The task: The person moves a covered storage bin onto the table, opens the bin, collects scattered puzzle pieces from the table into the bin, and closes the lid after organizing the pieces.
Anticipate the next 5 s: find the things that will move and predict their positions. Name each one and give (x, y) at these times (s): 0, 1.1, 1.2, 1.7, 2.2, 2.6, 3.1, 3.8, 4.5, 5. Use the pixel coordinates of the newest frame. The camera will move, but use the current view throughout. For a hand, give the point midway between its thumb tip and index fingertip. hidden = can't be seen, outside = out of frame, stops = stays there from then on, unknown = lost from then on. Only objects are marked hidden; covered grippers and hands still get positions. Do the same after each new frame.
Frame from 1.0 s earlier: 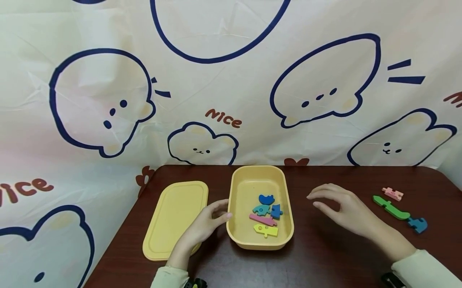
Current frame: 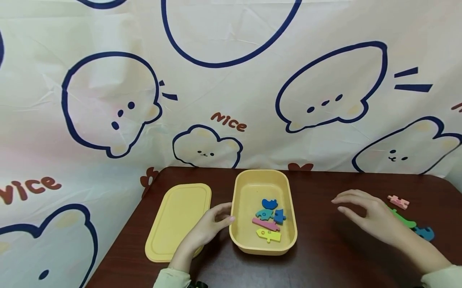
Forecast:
right hand: (331, 206) (353, 207) (355, 207) (367, 207) (374, 209) (379, 209) (386, 211) stops

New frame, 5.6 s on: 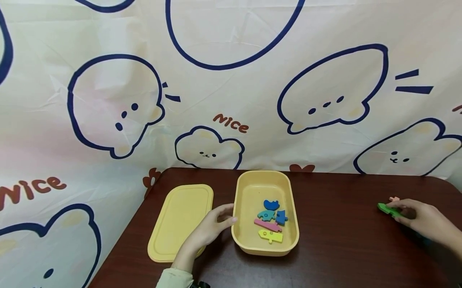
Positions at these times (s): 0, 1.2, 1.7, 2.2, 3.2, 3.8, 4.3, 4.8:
long green puzzle piece: (395, 214) (375, 206) (362, 206) (350, 206) (332, 201) (320, 198) (309, 196) (296, 192)
right hand: (389, 213) (365, 206) (352, 205) (341, 206) (324, 203) (312, 201) (300, 199) (289, 195)

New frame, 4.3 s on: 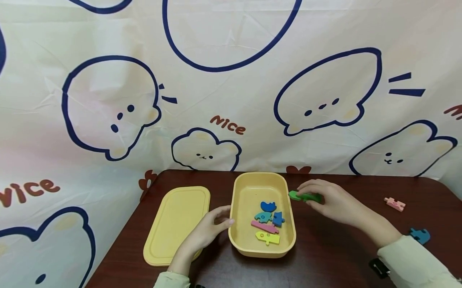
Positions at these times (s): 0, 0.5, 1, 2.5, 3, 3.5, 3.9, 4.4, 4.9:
long green puzzle piece: (305, 197) (293, 193) (283, 192) (267, 191) (264, 198) stops
right hand: (297, 200) (286, 196) (276, 195) (260, 194) (258, 193) (259, 190) (261, 189) (271, 188) (285, 186)

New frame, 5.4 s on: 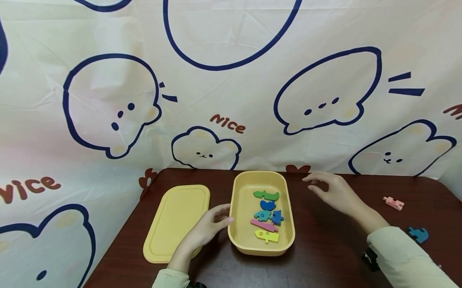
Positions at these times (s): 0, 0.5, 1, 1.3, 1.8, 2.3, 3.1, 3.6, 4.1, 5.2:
right hand: (302, 184) (324, 186) (345, 185) (355, 184) (366, 186) (376, 191) (388, 194) (388, 197) (385, 198) (380, 190)

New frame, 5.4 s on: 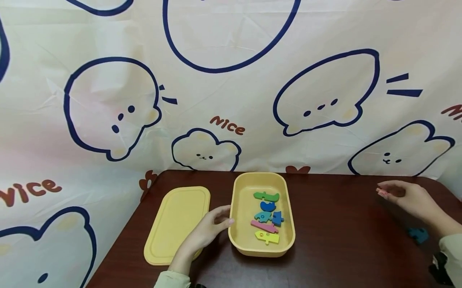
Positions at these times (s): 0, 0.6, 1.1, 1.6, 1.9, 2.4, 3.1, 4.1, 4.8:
small light pink puzzle piece: (385, 194) (366, 192) (337, 189) (310, 186) (300, 184) (287, 184) (272, 186) (255, 196) (256, 197)
right hand: (374, 189) (357, 189) (328, 186) (303, 184) (292, 182) (277, 182) (263, 185) (247, 197) (248, 198)

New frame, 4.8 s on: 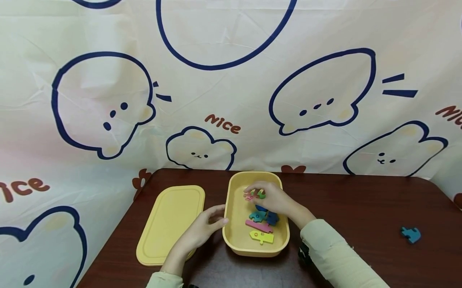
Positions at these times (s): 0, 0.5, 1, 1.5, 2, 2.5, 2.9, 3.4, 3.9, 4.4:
small light pink puzzle piece: (250, 197) (249, 207) stops
right hand: (242, 197) (245, 197) (249, 194) (258, 195) (270, 196) (279, 200) (290, 203) (303, 206) (317, 208) (331, 211)

